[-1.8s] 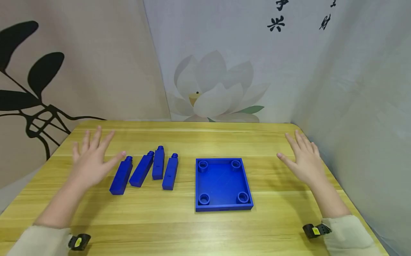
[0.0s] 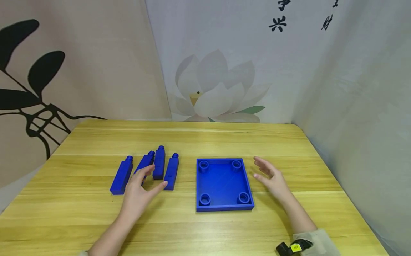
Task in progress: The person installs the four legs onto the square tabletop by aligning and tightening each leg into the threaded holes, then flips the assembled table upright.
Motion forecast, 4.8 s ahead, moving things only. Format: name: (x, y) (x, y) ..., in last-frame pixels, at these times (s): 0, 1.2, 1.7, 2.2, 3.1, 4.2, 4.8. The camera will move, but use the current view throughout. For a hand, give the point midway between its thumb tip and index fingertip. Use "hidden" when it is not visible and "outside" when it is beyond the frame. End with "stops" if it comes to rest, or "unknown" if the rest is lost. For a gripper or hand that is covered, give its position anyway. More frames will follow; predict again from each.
left hand: (157, 173) (166, 184) (170, 182) (167, 182) (165, 181) (162, 175) (161, 171)
right hand: (250, 166) (241, 175) (241, 175) unknown

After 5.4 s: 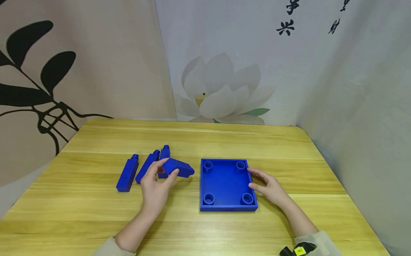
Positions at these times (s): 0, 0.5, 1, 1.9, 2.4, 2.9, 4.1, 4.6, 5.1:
blue square table leg: (179, 168) (186, 164) (196, 157) (208, 151) (209, 151) (210, 154) stops
left hand: (170, 164) (179, 158) (190, 150) (204, 139) (205, 138) (207, 141) (207, 143) stops

